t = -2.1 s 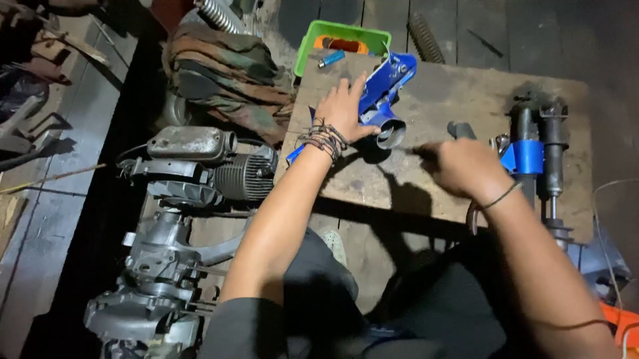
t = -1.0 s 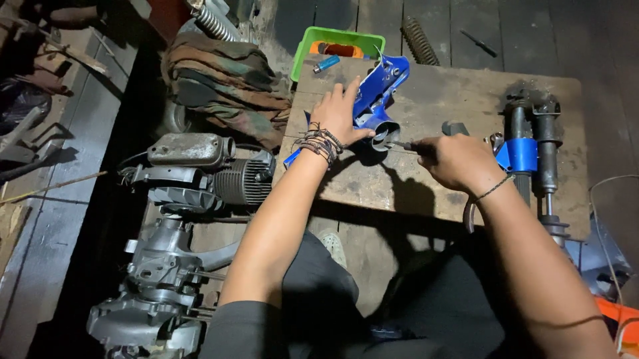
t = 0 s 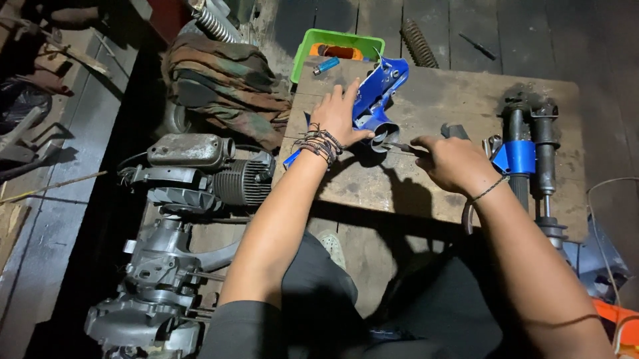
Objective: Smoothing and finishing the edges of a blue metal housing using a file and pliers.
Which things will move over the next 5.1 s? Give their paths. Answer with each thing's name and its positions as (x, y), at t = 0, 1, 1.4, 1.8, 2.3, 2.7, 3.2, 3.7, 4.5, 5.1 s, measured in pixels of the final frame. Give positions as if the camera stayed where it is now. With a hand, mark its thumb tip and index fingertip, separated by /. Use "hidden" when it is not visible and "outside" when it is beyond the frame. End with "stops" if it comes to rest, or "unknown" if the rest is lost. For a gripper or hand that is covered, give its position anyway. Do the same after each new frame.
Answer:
metal file: (409, 149) (409, 150) (408, 151) (407, 151) (405, 152) (404, 153) (403, 154) (404, 155) (393, 156) (394, 156)
right hand: (422, 163)/(420, 144) (420, 163)/(419, 146) (417, 163)/(414, 150) (417, 162)/(416, 150) (415, 162)/(412, 151) (411, 165)/(408, 153) (412, 165)/(408, 155) (414, 164)/(408, 155) (405, 169)/(399, 157) (411, 172)/(407, 160)

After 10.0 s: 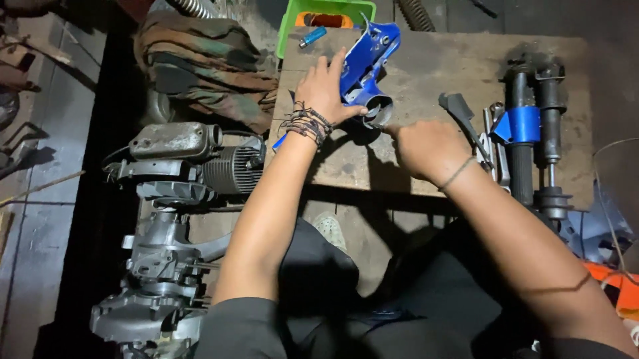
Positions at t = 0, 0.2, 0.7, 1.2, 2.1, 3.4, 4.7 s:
metal file: (381, 128) (383, 130) (380, 126) (384, 153) (386, 122) stops
right hand: (407, 145)/(392, 133) (410, 146)/(392, 131) (401, 144)/(397, 137) (400, 159)/(402, 160) (403, 137)/(403, 130) (413, 136)/(402, 128) (411, 138)/(405, 131)

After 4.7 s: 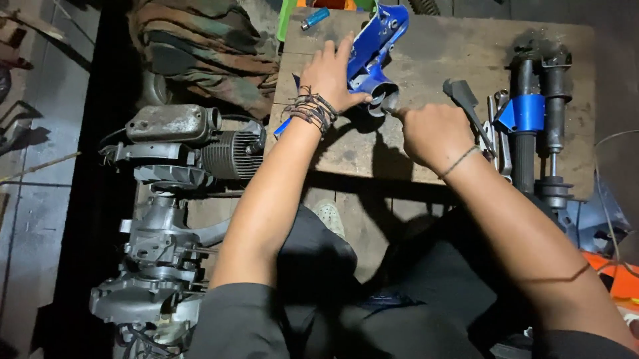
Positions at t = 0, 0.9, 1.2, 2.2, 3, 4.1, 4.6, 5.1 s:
right hand: (417, 128)/(411, 120) (415, 134)/(411, 127) (412, 138)/(411, 139) (406, 134)/(404, 128) (414, 134)/(414, 133) (422, 128)/(421, 116) (407, 132)/(402, 129) (410, 131)/(406, 127)

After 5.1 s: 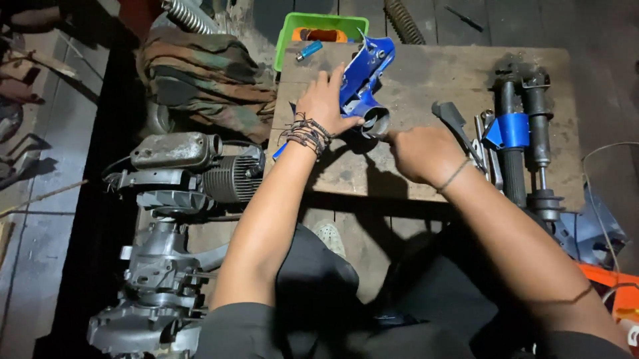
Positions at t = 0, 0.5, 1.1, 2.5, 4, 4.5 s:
metal file: (381, 137) (381, 135) (386, 131) (389, 126) (380, 133) (379, 135)
right hand: (401, 149)/(398, 145) (400, 143)/(395, 140) (406, 145)/(406, 140) (417, 137)/(415, 136) (403, 149)/(392, 138) (403, 153)/(401, 146)

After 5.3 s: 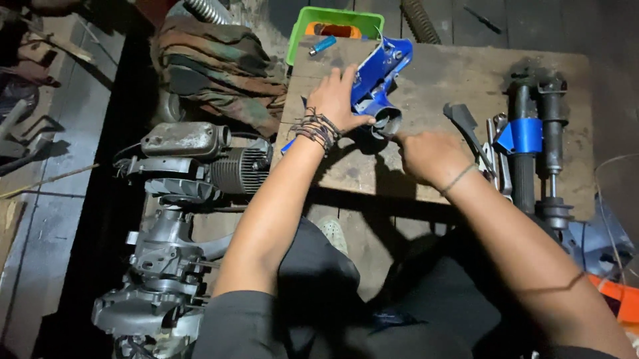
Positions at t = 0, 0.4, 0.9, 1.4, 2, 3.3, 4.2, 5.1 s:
metal file: (389, 136) (396, 132) (397, 126) (394, 132) stops
right hand: (413, 150)/(412, 152) (419, 146)/(423, 152) (419, 139)/(422, 139) (422, 144)/(417, 141) (414, 151)/(411, 144) stops

